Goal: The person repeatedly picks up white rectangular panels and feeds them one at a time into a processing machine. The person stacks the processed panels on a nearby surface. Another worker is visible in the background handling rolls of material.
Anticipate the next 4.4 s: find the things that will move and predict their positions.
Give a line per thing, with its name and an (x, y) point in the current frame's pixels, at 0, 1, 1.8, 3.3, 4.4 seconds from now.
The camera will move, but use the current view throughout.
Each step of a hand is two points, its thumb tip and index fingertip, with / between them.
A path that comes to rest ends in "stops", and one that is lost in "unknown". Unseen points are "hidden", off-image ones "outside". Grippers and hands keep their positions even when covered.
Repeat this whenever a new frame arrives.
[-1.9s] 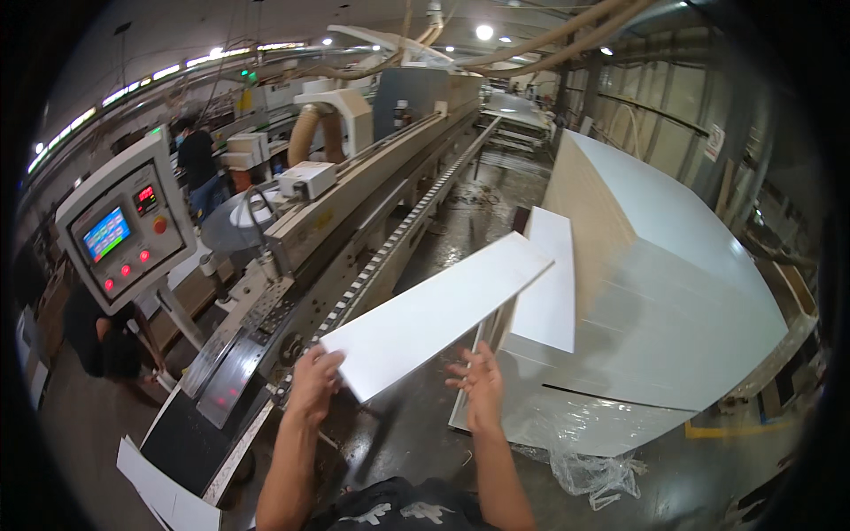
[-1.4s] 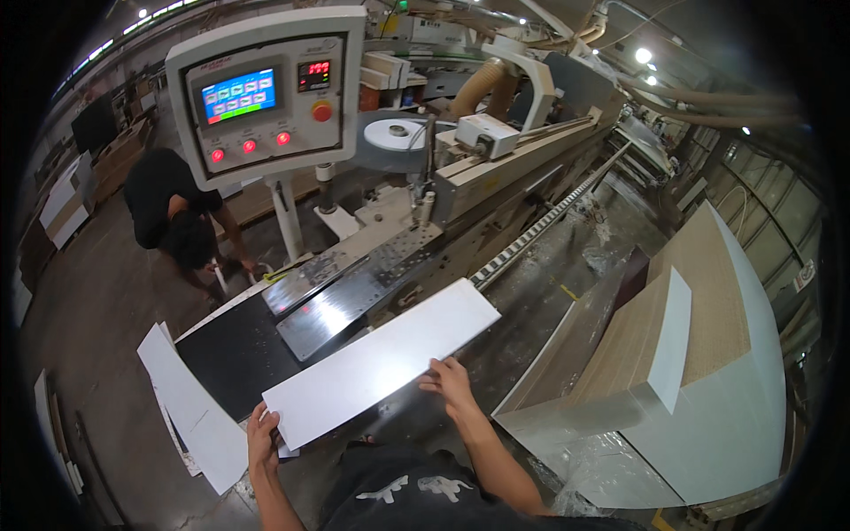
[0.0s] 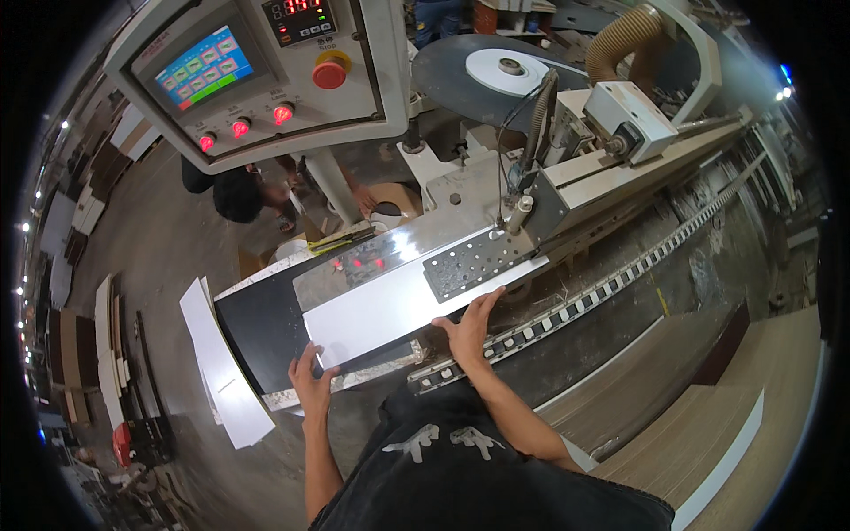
white rectangular panel: (412, 299) (541, 260) hidden hidden hidden
white rectangular panel: (729, 458) (729, 458) (729, 458) (390, 391) (376, 312)
left hand: (338, 371)/(318, 350) (383, 362)/(382, 347) (550, 488)/(561, 479) (291, 432)/(289, 415) (300, 390)/(282, 370)
right hand: (436, 319)/(491, 290) (554, 300)/(514, 287) outside (452, 389)/(453, 391) (401, 342)/(460, 311)

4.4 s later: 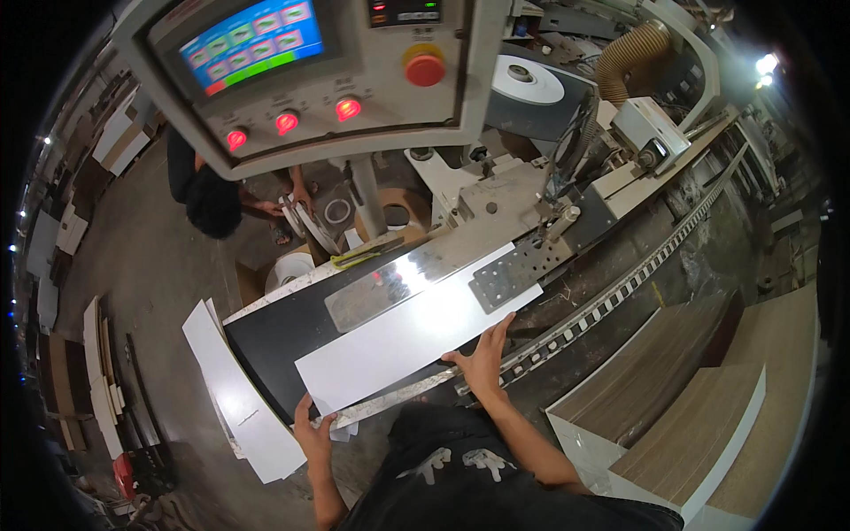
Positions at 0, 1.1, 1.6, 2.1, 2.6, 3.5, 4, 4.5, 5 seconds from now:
white rectangular panel: (418, 328) (536, 284) (604, 263) hidden hidden hidden hidden hidden hidden
white rectangular panel: (733, 445) (733, 445) (733, 445) (733, 445) (718, 447) (523, 438) (405, 377) (422, 335) (422, 323)
left hand: (334, 416)/(311, 396) (460, 350)/(446, 324) (463, 422)/(468, 400) (601, 494)/(609, 479) (680, 477)/(680, 461) (395, 469)/(391, 439) (315, 422)/(309, 405) (332, 386)/(322, 366) (316, 363)/(308, 349)
right hand: (442, 356)/(498, 320) (536, 316)/(491, 309) (592, 340)/(567, 322) (654, 519)/(664, 506) (659, 514)/(677, 510) (575, 456)/(567, 442) (457, 376)/(452, 378) (462, 355)/(482, 328) (449, 358)/(482, 327)

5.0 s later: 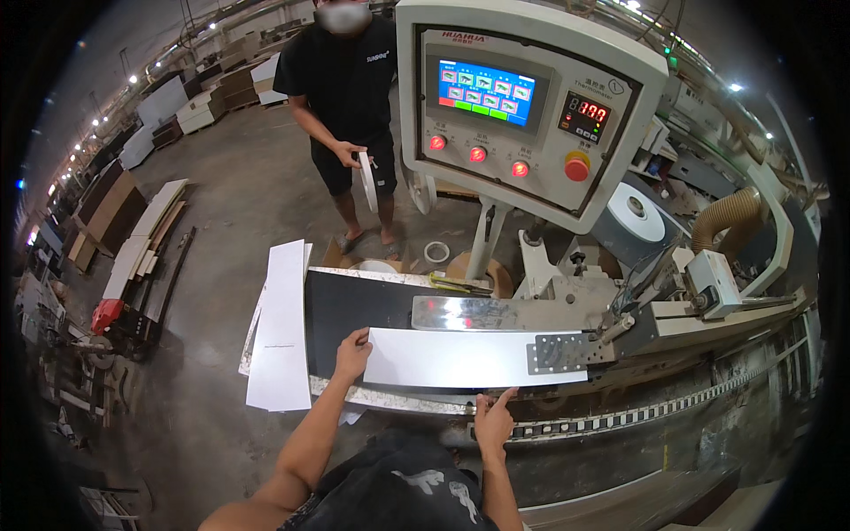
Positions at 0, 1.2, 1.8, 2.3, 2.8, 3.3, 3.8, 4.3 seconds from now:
white rectangular panel: (475, 358) (501, 422) (506, 415) (485, 376) (499, 360) (542, 358) (596, 371) hidden
left hand: (370, 343)/(369, 329) (412, 194)/(402, 187) (400, 244)/(393, 237) (392, 376)/(379, 352) (396, 392)/(397, 365) (470, 390)/(475, 364) (426, 447)/(425, 435) (316, 479)/(319, 480)
right hand: (480, 398)/(518, 389) (504, 424)/(531, 421) (505, 421)/(547, 418) (515, 410)/(555, 397) (501, 389)/(557, 381) (563, 379)/(603, 376) (583, 373)/(553, 357) (451, 374)/(454, 363)

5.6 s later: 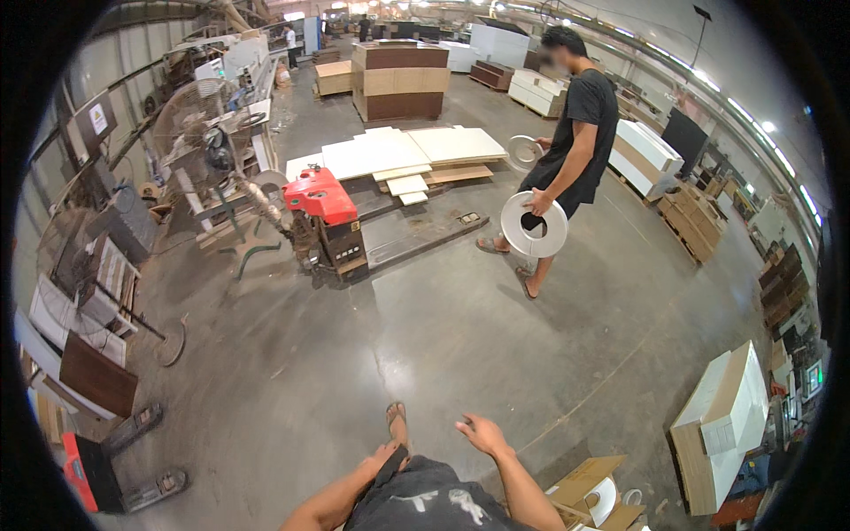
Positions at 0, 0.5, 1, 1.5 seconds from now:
left hand: (407, 463)/(403, 449) (386, 374)/(388, 376) (414, 254)/(412, 261) (438, 200)/(432, 206)
right hand: (457, 425)/(467, 415) (489, 417)/(482, 434) (489, 224)/(491, 236) (499, 229)/(499, 240)

